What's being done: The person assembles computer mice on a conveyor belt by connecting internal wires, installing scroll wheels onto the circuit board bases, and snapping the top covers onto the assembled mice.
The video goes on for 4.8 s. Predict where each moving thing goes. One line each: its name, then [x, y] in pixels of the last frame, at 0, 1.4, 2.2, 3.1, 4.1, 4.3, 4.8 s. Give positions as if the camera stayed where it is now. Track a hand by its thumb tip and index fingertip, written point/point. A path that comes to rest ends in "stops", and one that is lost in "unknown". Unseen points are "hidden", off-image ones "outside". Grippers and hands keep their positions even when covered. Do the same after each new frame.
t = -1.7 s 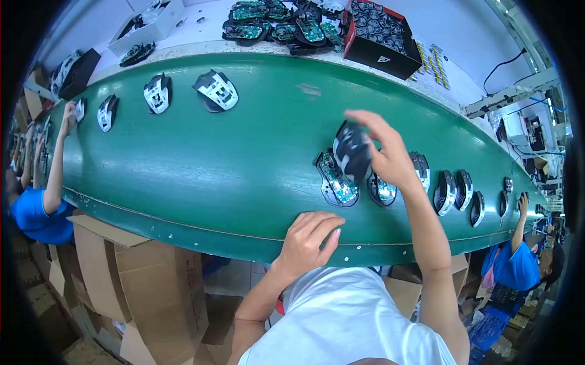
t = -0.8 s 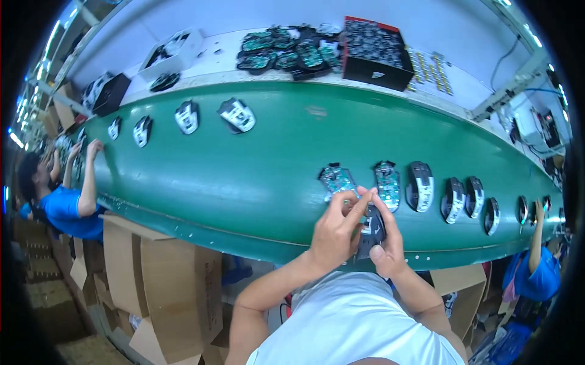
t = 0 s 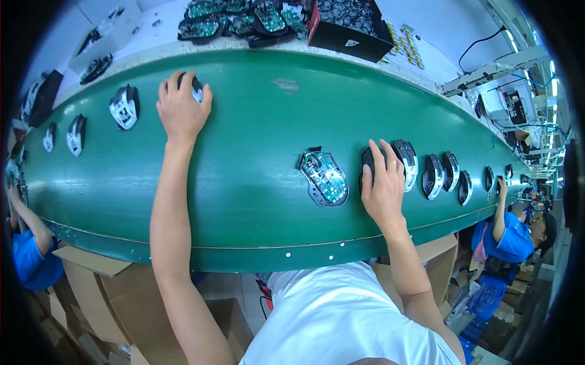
black and white mouse shell: [372, 164] [383, 165] [383, 165] [383, 165] [316, 158] [252, 158] [163, 173]
black and white mouse shell: [190, 89] [338, 211] [312, 173] [322, 173] [137, 201] stops
black and white mouse: [407, 164] [407, 164] [407, 164] [407, 164] [407, 164] [306, 146] [187, 129]
black and white mouse: [432, 176] [432, 176] [432, 176] [432, 176] [368, 176] [324, 190] [324, 190]
black and white mouse: [450, 171] [450, 171] [450, 171] [450, 171] [387, 160] [340, 149] [217, 143]
black and white mouse: [464, 187] [464, 187] [464, 187] [464, 187] [419, 162] [381, 149] [260, 132]
left hand: [203, 88]/[192, 74] [334, 206]/[326, 184] [296, 237]/[294, 219] [323, 227]/[348, 196] [308, 189]/[332, 163] [252, 189]/[269, 159] [277, 212]/[271, 158]
right hand: [367, 169]/[374, 145] [344, 208]/[333, 163] [334, 184]/[321, 157] [459, 147]/[469, 138] [387, 161]/[398, 149] [337, 153]/[352, 136] [261, 134]/[257, 111]

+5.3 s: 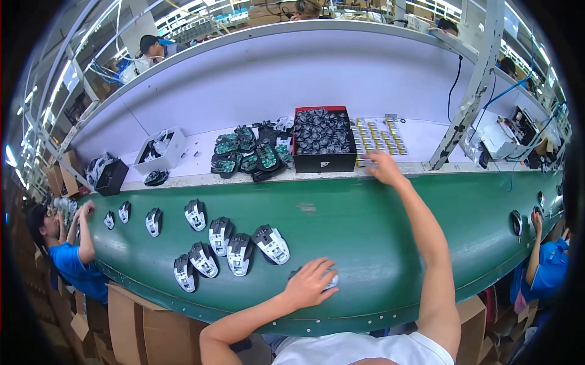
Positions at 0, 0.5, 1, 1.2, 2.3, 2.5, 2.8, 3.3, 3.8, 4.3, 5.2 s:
black and white mouse: [317, 278] [341, 271] [344, 267] [344, 267] [351, 265] [352, 268] [349, 269] [345, 268] [347, 271] [349, 275] [388, 280]
small yellow battery with wire: hidden [362, 161] [368, 233] [362, 253] [392, 264] [384, 265] [379, 263] [375, 261] [378, 264] [378, 268] [412, 276]
left hand: [335, 286]/[335, 272] [345, 268]/[349, 261] [360, 242]/[365, 219] [354, 252]/[365, 242] [354, 293]/[355, 252] [350, 290]/[351, 257] [354, 291]/[353, 260] [357, 290]/[356, 260] [358, 288]/[357, 258] [357, 287]/[355, 258] [399, 296]/[404, 265]
right hand: [370, 169]/[364, 160] [361, 167]/[360, 159] [372, 239]/[368, 226] [368, 260]/[362, 239] [381, 268]/[383, 268] [375, 270]/[379, 269] [373, 271]/[378, 270] [377, 270]/[381, 269] [376, 266]/[383, 265] [375, 266]/[377, 266] [431, 241]/[434, 237]

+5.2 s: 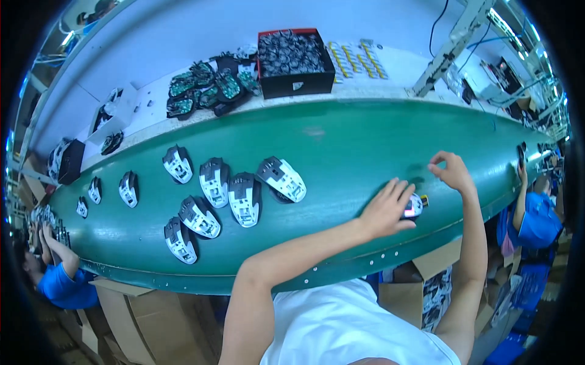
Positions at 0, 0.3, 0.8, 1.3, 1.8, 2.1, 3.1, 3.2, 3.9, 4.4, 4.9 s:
black and white mouse: [282, 180] [282, 180] [319, 197] [317, 199] [317, 199] [317, 199] [317, 199] [317, 199] [327, 216] [328, 218] [332, 220]
small yellow battery with wire: hidden hidden [344, 74] [345, 127] [358, 220] [343, 242] [364, 236] [381, 223] [365, 208] [367, 208] [382, 224]
left hand: [406, 223]/[408, 190] [303, 201]/[328, 176] [310, 212]/[322, 186] [305, 186]/[306, 160] [341, 225]/[342, 217] [334, 243]/[332, 237] [335, 246]/[337, 233] [327, 233]/[330, 196] [328, 236]/[327, 202] [326, 238]/[323, 204] [323, 246]/[322, 207]
right hand: [427, 166]/[429, 163] [381, 93]/[378, 91] [348, 79]/[340, 68] [348, 127]/[343, 121] [361, 225]/[356, 226] [341, 240]/[342, 247] [349, 239]/[350, 240] [364, 226]/[366, 225] [356, 211]/[360, 209] [358, 211]/[362, 208] [367, 227]/[372, 222]

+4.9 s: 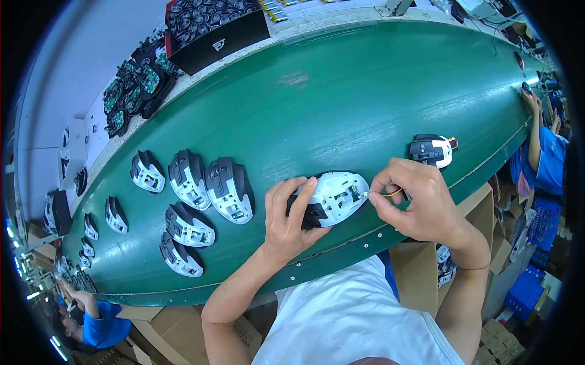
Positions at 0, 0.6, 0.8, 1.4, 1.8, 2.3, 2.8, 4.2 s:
black and white mouse: [229, 190] [229, 190] [229, 190] [229, 190] [229, 190] [229, 190] [229, 190] [292, 198]
black and white mouse: [331, 198] [317, 207] [312, 210] [306, 215] [309, 218] [313, 222] [311, 222] [378, 215]
small yellow battery with wire: [394, 193] [377, 178] [378, 178] [385, 163] [383, 166] [378, 164] [376, 164] hidden
left hand: [327, 217]/[314, 181] [330, 219]/[322, 184] [332, 220]/[321, 185] [336, 217]/[324, 185] [336, 219]/[321, 186] [333, 217]/[323, 183] [332, 216]/[320, 184] [286, 219]/[283, 184]
right hand: [376, 197]/[381, 192] [360, 185]/[362, 182] [361, 187]/[362, 184] [358, 178]/[365, 168] [356, 183]/[362, 178] [356, 182]/[363, 176] [355, 182]/[362, 178] [270, 22]/[262, 16]

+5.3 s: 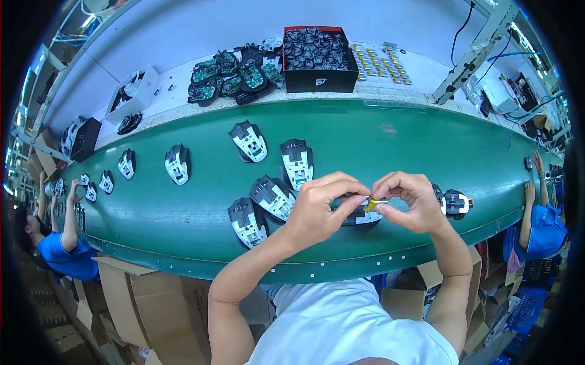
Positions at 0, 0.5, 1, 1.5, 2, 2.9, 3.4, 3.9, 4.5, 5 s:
black and white mouse: [361, 213] [361, 213] [361, 213] [367, 210] [367, 222] [365, 221] [364, 221] [365, 221] [366, 222] [370, 223]
small yellow battery with wire: [374, 203] [382, 227] [384, 232] [404, 232] [395, 219] [397, 232] [395, 228] [392, 230] [390, 229] [387, 232]
left hand: [361, 200]/[366, 192] [365, 212]/[370, 204] [372, 237]/[380, 227] [356, 235]/[364, 200] [359, 242]/[366, 208] [361, 240]/[365, 208] stops
right hand: [377, 209]/[377, 194] [376, 213]/[370, 219] [381, 231]/[382, 225] [398, 219]/[401, 221] [390, 215]/[394, 215] [391, 212]/[396, 213] [387, 212]/[393, 214] [390, 210]/[394, 212] [389, 214]/[391, 208] [386, 215]/[388, 206]

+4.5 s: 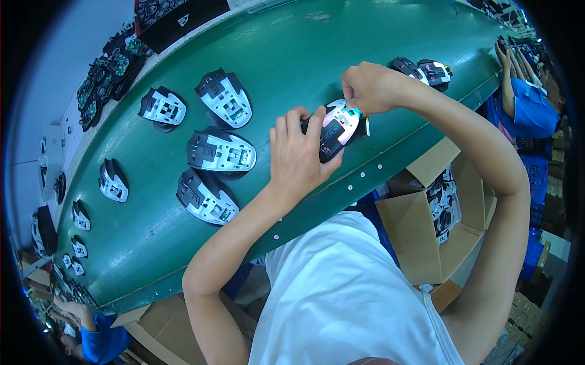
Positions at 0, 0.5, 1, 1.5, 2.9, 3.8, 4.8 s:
black and white mouse: [224, 98] [224, 98] [224, 98] [246, 95] [272, 157] [272, 157] [296, 162]
black and white mouse: [334, 129] [335, 128] [398, 82] [428, 78] stops
small yellow battery with wire: [365, 126] [367, 130] [403, 118] hidden [430, 114] stops
small yellow battery with wire: hidden hidden hidden outside [312, 138] [343, 214] [356, 150]
left hand: [333, 152]/[322, 111] [333, 151]/[323, 110] [385, 81]/[397, 59] [235, 105]/[275, 78] [309, 162]/[300, 148] [313, 214]/[320, 200] [311, 184]/[310, 137]
right hand: [357, 109]/[356, 101] [353, 111]/[351, 101] [354, 20]/[354, 10] outside [317, 135]/[305, 130] [333, 199]/[328, 202] [338, 155]/[342, 151]

